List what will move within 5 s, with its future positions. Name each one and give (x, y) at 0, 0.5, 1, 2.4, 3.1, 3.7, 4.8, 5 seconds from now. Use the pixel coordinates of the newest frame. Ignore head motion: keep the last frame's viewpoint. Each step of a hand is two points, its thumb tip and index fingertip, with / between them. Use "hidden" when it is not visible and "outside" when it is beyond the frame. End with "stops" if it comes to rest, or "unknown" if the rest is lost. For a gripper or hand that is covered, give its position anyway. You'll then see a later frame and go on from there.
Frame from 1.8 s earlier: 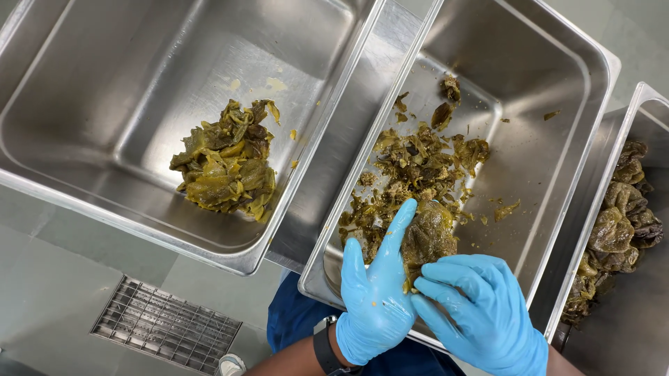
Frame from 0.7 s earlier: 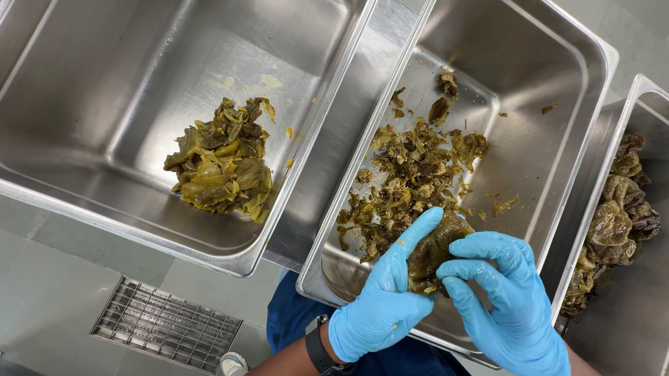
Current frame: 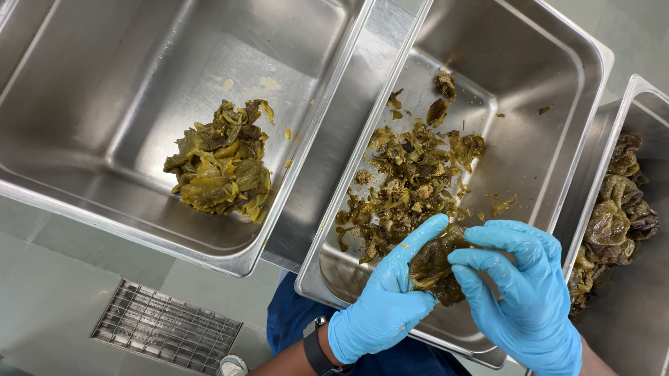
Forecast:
roasted green pepper: (439, 263) (435, 247) (436, 244) (434, 257) (433, 254) (430, 249) (428, 245) (425, 239)
left hand: (423, 306)/(439, 223) (431, 295)/(426, 214) (423, 311)/(429, 213) (420, 298)/(430, 219) (412, 298)/(414, 211) (420, 287)/(410, 209) (421, 288)/(409, 212) (414, 278)/(409, 209)
right hand: (455, 267)/(457, 252) (429, 298)/(430, 276) (424, 294)/(429, 279) (451, 276)/(444, 260) (451, 280)/(460, 245) (450, 262)/(450, 249) (428, 271)/(439, 232) (427, 265)/(429, 252)

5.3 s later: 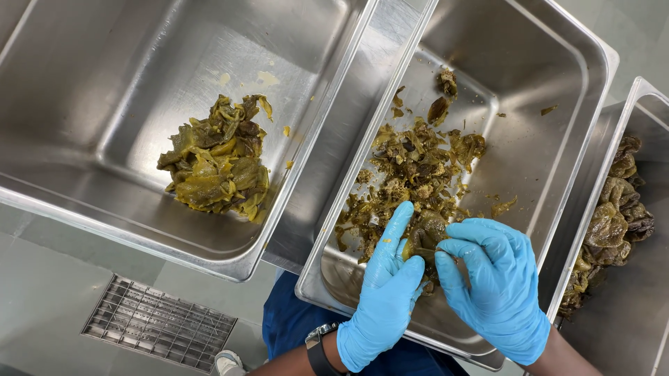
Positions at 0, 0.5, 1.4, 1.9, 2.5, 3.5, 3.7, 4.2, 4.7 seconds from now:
roasted green pepper: (426, 242) (429, 248) (425, 252) (426, 252) (425, 254) (427, 255) (427, 256) (427, 254) (433, 253)
left hand: (418, 267)/(405, 212) (416, 267)/(403, 207) (421, 260)/(407, 213) (415, 254)/(408, 216) (414, 256)/(414, 220) (417, 249)/(417, 224) (411, 249)/(414, 229) (404, 249)/(410, 235) (425, 257)/(410, 245)
right hand: (439, 254)/(446, 245) (457, 243)/(456, 224) (438, 253)/(439, 241) (446, 244)/(451, 232) (474, 248)/(455, 238) (456, 245)/(453, 230) (461, 242)/(456, 228) (482, 240)/(480, 225) (458, 260)/(466, 221)

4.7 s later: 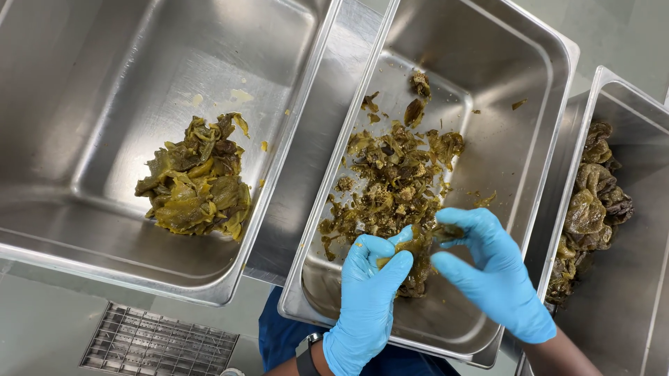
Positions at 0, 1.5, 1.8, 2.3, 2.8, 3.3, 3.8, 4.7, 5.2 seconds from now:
roasted green pepper: (413, 254) (406, 245) (403, 242) (403, 244) (403, 243) (394, 241) (399, 245) (410, 256) (416, 260)
left hand: (405, 259)/(390, 248) (406, 252)/(400, 232) (394, 242)/(383, 228) (385, 239)/(381, 222) (387, 240)/(381, 226) (378, 243)/(372, 215) (356, 249)/(386, 218) (406, 260)/(397, 223) (406, 266)/(404, 225)
right hand: (438, 259)/(443, 220) (423, 250)/(434, 228) (435, 241)/(448, 235) (453, 260)/(457, 246) (436, 264)/(419, 249) (433, 279)/(430, 258) (428, 272)/(420, 263) (459, 287)/(442, 282) (470, 299)/(459, 288)

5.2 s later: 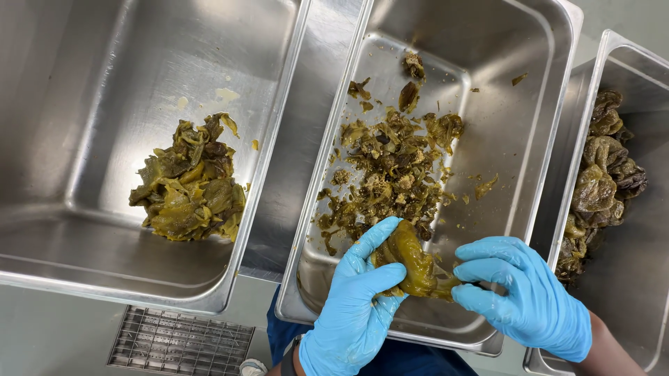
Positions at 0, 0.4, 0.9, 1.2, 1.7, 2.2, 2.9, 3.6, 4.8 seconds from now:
roasted green pepper: (409, 259) (408, 262) (402, 262) (404, 262) (404, 262) (406, 266) (414, 277) (410, 284) (412, 279)
left hand: (397, 267)/(395, 222) (394, 270)/(397, 225) (392, 273)/(397, 225) (396, 280)/(398, 225) (403, 282)/(400, 228) (404, 285)/(402, 229) (405, 295)/(410, 240) (399, 305)/(400, 244) (400, 294)/(391, 235)
right hand: (469, 296)/(455, 287) (477, 272)/(460, 266) (484, 250)/(465, 239) (454, 280)/(435, 252) (432, 277)/(426, 267) (448, 278)/(438, 271) (438, 275)/(441, 252) (439, 288)/(436, 272) (444, 274)/(436, 267)

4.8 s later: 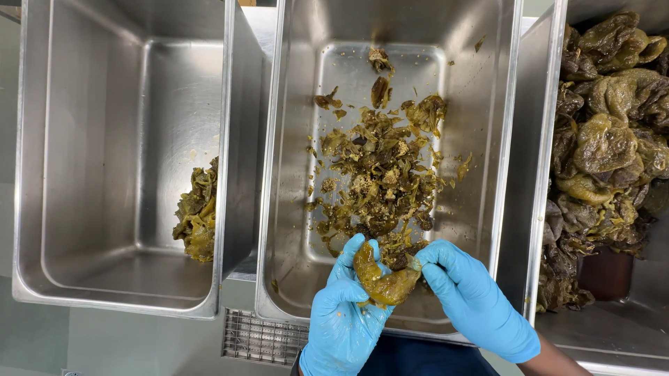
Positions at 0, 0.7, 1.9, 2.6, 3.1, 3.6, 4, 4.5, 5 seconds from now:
roasted green pepper: (384, 279) (386, 282) (393, 286) (373, 283) (371, 269) (343, 264) (338, 280) (350, 266) (366, 262)
left hand: (362, 295)/(359, 239) (370, 294)/(369, 242) (376, 297)/(377, 245) (358, 296)/(359, 246) (348, 286)/(358, 236) (299, 287)/(326, 235) (305, 280)/(332, 244) (317, 275)/(338, 236) (321, 268)/(349, 232)
right hand: (424, 271)/(417, 264) (414, 289)/(417, 289) (426, 281)/(423, 276) (426, 280)/(421, 263) (426, 286)/(411, 258) (440, 280)/(436, 270) (407, 208)/(409, 202) (400, 253)/(398, 220) (400, 273)/(401, 248)

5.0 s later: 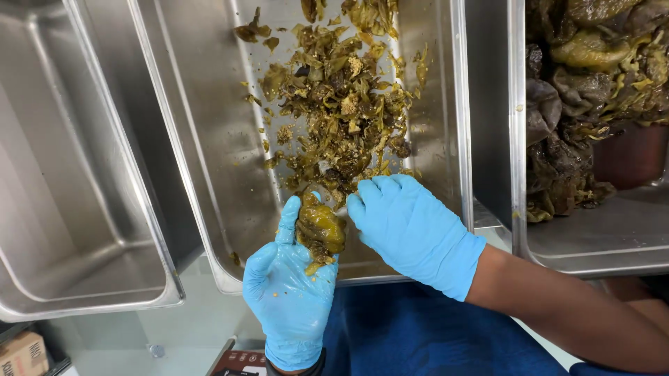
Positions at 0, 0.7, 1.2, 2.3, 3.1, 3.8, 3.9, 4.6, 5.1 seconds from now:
roasted green pepper: (320, 229) (324, 228) (315, 233) (327, 235) (323, 229) (340, 226) (345, 225) (369, 227) (351, 226)
left hand: (263, 248)/(300, 199) (267, 240)/(303, 197) (259, 256)/(298, 201) (262, 248)/(303, 201) (202, 264)/(277, 193) (312, 267)/(291, 198) (320, 264)/(293, 199) (328, 275)/(312, 219) (343, 283)/(317, 236)
right hand: (363, 231)/(359, 204) (378, 210)/(375, 201) (370, 202)/(386, 209) (369, 212)/(359, 209) (363, 208)/(361, 191) (366, 205)/(351, 189) (369, 202)/(354, 186) (377, 192)/(363, 180) (374, 190)/(357, 181)

